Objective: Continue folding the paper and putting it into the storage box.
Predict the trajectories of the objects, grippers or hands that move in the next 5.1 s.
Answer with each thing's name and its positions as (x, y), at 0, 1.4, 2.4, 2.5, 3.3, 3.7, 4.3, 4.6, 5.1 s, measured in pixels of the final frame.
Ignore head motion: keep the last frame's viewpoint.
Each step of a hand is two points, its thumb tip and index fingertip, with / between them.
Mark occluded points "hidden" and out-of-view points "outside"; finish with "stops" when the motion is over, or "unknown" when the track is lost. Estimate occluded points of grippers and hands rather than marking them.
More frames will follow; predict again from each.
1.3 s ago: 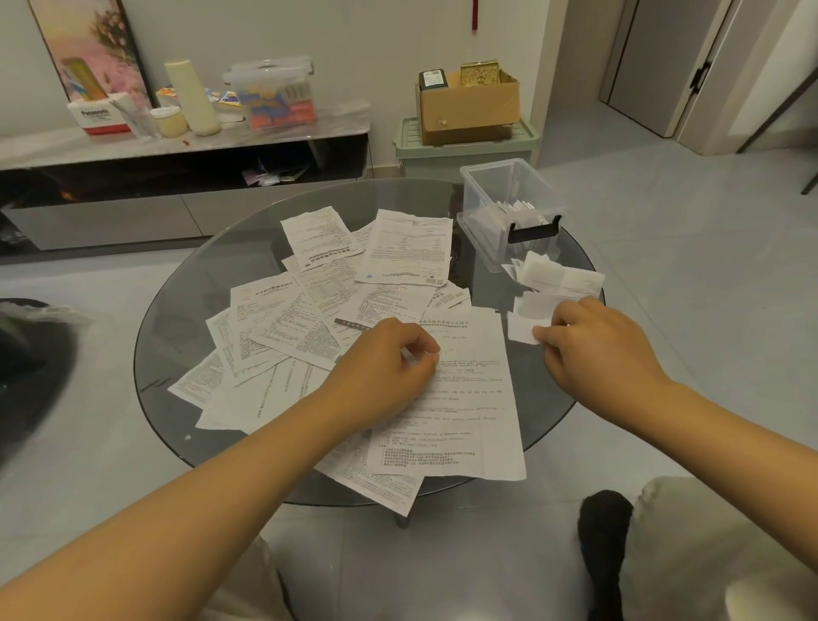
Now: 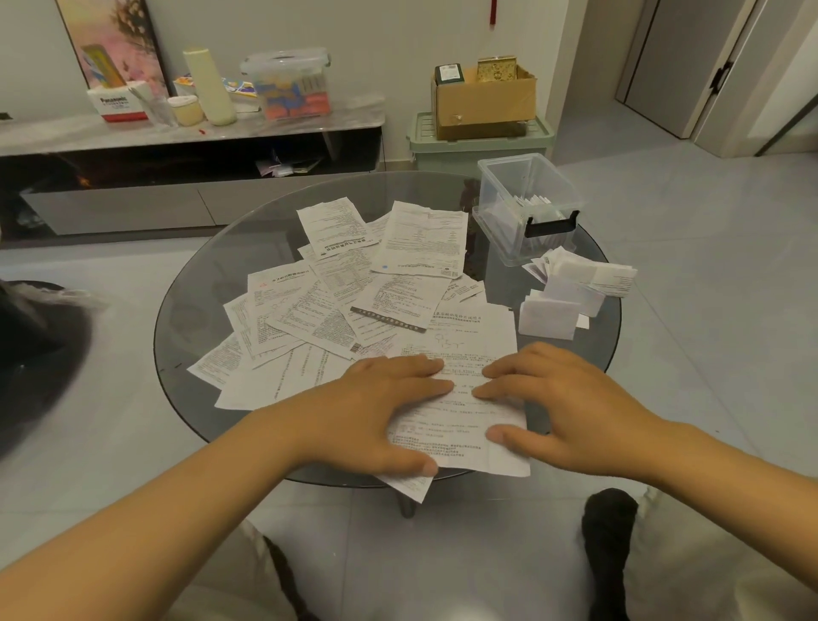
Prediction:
large printed paper sheet: (463, 391) (463, 381) (463, 355) (463, 359) (480, 370) (473, 375) (461, 362) (453, 358) (442, 376)
left hand: (437, 465)/(457, 375) (440, 386)/(417, 404) (452, 370)/(416, 287) (450, 375)/(417, 287) (481, 427)/(475, 399) (455, 405)/(449, 405) (445, 387)/(433, 373) (438, 386)/(429, 311) (436, 406)/(438, 371)
right hand: (486, 434)/(475, 399) (516, 382)/(506, 394) (490, 355)/(503, 292) (483, 375)/(482, 310) (498, 400)/(483, 385) (492, 412)/(477, 377) (471, 367)/(477, 345) (449, 381)/(469, 326) (456, 388)/(446, 376)

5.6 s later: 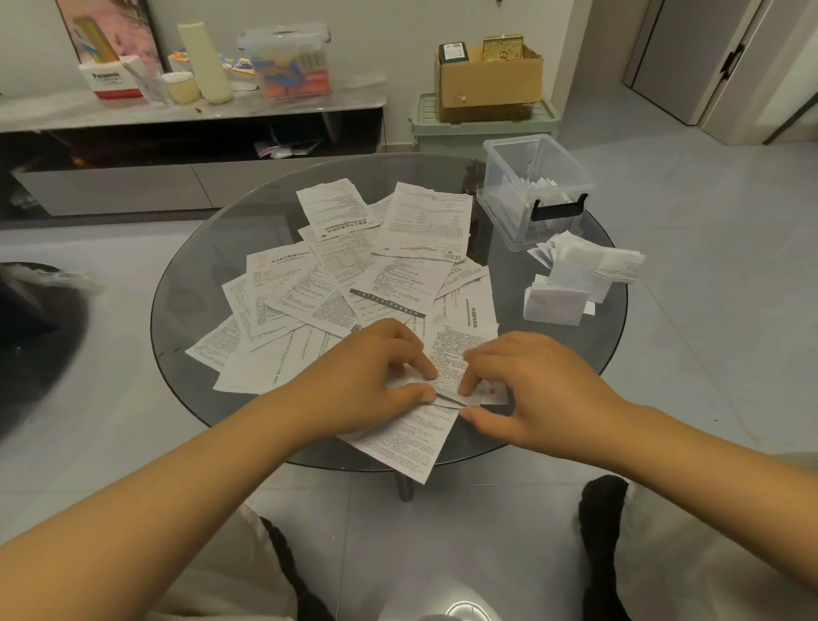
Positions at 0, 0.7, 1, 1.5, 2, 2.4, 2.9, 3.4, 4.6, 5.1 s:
large printed paper sheet: (450, 365) (464, 349) (465, 354) (477, 361) (524, 352) (548, 329) (546, 318) (564, 322) stops
printed leaflet with dark stripe: (397, 288) (397, 288) (397, 288) (397, 288) (397, 288) (397, 288) (397, 288) (397, 288) (422, 287) (452, 323)
left hand: (439, 394)/(444, 379) (455, 361)/(443, 331) (451, 361)/(448, 318) (458, 346)/(455, 337) (496, 327)/(511, 311) (501, 323)/(518, 318) (475, 331)/(492, 328) (469, 400)/(470, 341) (420, 305)/(420, 306) (458, 373)/(450, 380)
right hand: (453, 405)/(454, 386) (463, 359)/(469, 310) (476, 361)/(468, 317) (485, 362)/(477, 323) (525, 378)/(522, 366) (560, 355)/(560, 339) (537, 353)/(536, 332) (488, 404)/(479, 377) (462, 398)/(459, 368) (469, 379)/(467, 342)

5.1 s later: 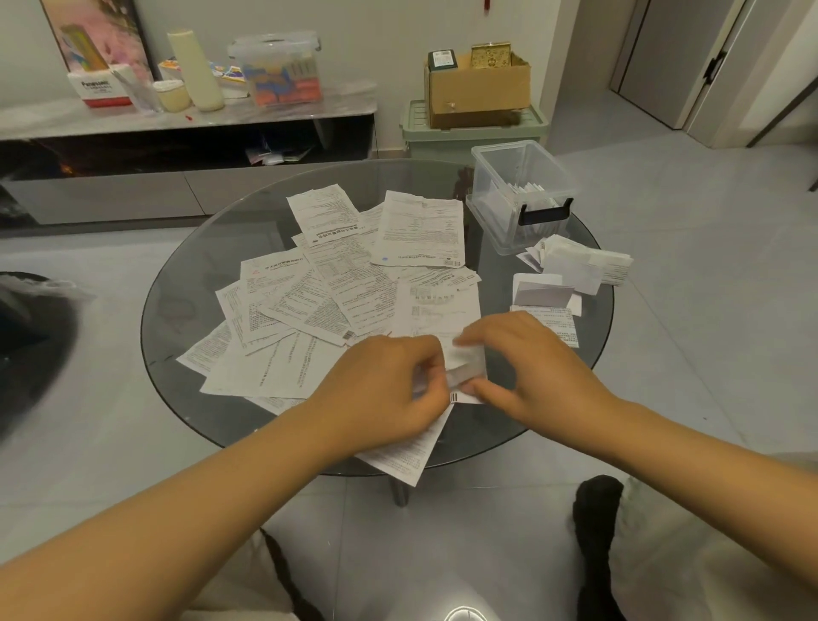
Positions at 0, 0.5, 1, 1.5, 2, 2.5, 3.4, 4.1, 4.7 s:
printed leaflet with dark stripe: (441, 327) (438, 344) (436, 353) (438, 355) (443, 363) (437, 366) (447, 398) (422, 365) (440, 362)
left hand: (447, 376)/(440, 383) (428, 352)/(420, 320) (422, 379)/(416, 303) (441, 383)/(441, 338) (433, 362)/(429, 350) (416, 372)/(424, 338) (454, 388)/(446, 380) (431, 377)/(431, 347) (440, 359)/(444, 320)
right hand: (459, 382)/(457, 346) (461, 347)/(458, 332) (462, 370)/(446, 321) (457, 380)/(449, 369) (459, 357)/(455, 342) (465, 366)/(445, 336) (468, 396)/(465, 397) (436, 376)/(428, 335) (457, 355)/(453, 343)

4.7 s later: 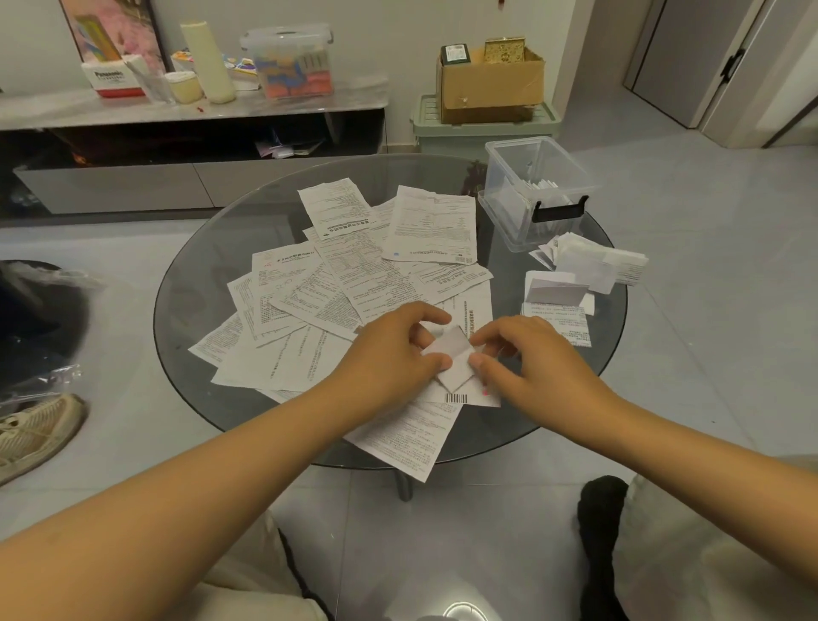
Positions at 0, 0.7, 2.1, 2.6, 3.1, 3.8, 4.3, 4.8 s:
printed leaflet with dark stripe: (452, 357) (545, 320) (566, 326) (566, 327) (553, 340) stops
folded white paper: (555, 288) (555, 288) (572, 283) (571, 281) (577, 283) (585, 263) (585, 263) (580, 279)
folded white paper: (585, 266) (585, 266) (585, 266) (585, 266) (585, 266) (580, 259) (564, 304) (555, 306)
left hand: (452, 355)/(457, 316) (548, 327)/(556, 303) (549, 337)/(552, 329) (548, 332)/(551, 321) (532, 345)/(548, 330) (529, 352)/(537, 340) (534, 350)/(543, 335) (539, 347)/(546, 330)
right hand: (469, 351)/(465, 338) (560, 321)/(552, 314) (578, 303)/(569, 281) (578, 300)/(570, 295) (574, 311)/(568, 319) (599, 254)/(596, 254) (581, 289)/(571, 284) (566, 308)/(569, 285)

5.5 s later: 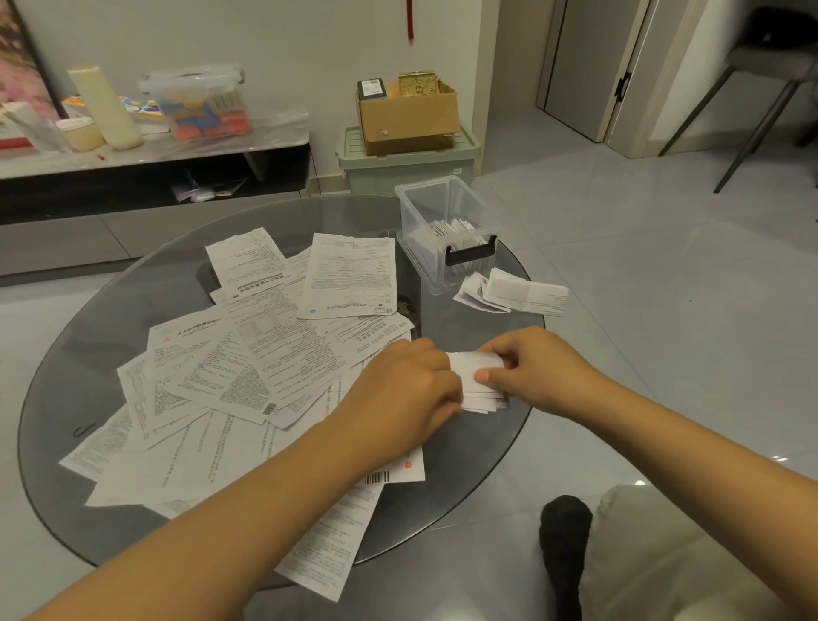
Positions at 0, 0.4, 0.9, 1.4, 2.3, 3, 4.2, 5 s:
large printed paper sheet: (486, 402) (471, 398) (472, 365) (469, 352) (468, 326) (440, 314) (424, 308) (434, 299)
bunch of folded paper slips: (511, 293) (511, 293) (511, 293) (511, 293) (488, 293) (473, 276) (459, 281) (459, 267)
left hand: (454, 415)/(451, 406) (471, 397)/(472, 365) (464, 368)/(450, 366) (456, 343)/(452, 346) (447, 327)/(448, 327) (421, 316)/(422, 325) (419, 322)/(426, 332) (424, 315)/(435, 322)
right hand: (474, 367)/(465, 354) (462, 400)/(446, 361) (486, 368)/(502, 386) (465, 345)/(471, 353) (492, 323)/(510, 321) (483, 291)/(484, 319) (468, 290)/(491, 266) (481, 288)/(476, 281)

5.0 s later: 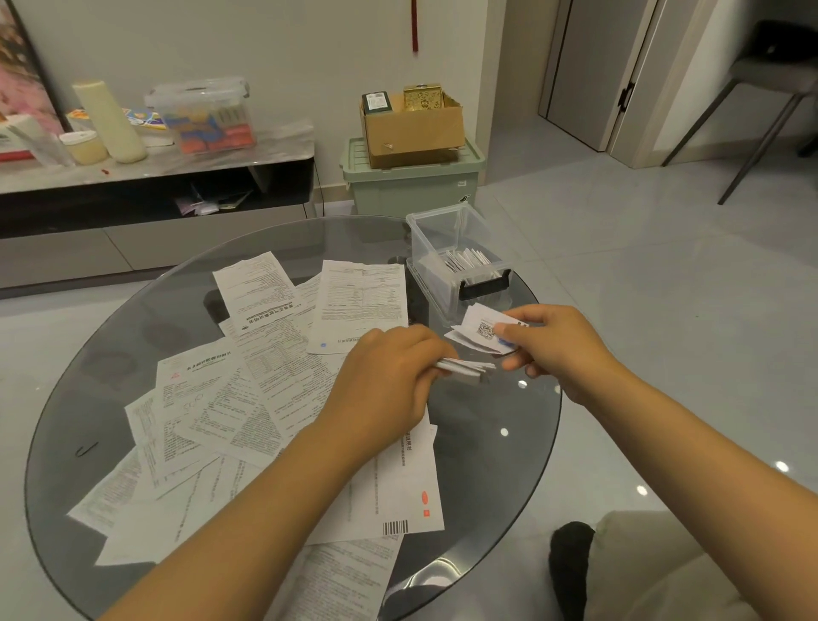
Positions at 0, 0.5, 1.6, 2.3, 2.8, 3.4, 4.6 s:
large printed paper sheet: (463, 370) (460, 382) (457, 385) (460, 315) (500, 225) (488, 234) hidden
bunch of folded paper slips: (486, 330) (452, 354) (462, 373) (463, 300) (511, 212) (497, 222) hidden
left hand: (443, 362)/(453, 366) (442, 363)/(455, 358) (444, 370)/(444, 361) (447, 299)/(453, 297) (507, 267)/(504, 260) (506, 282)/(483, 285) (509, 294)/(505, 258)
right hand: (497, 327)/(492, 320) (456, 345)/(446, 373) (460, 377)/(450, 369) (469, 302)/(464, 309) (518, 224)/(510, 235) (505, 233)/(497, 243) (525, 252)/(512, 245)

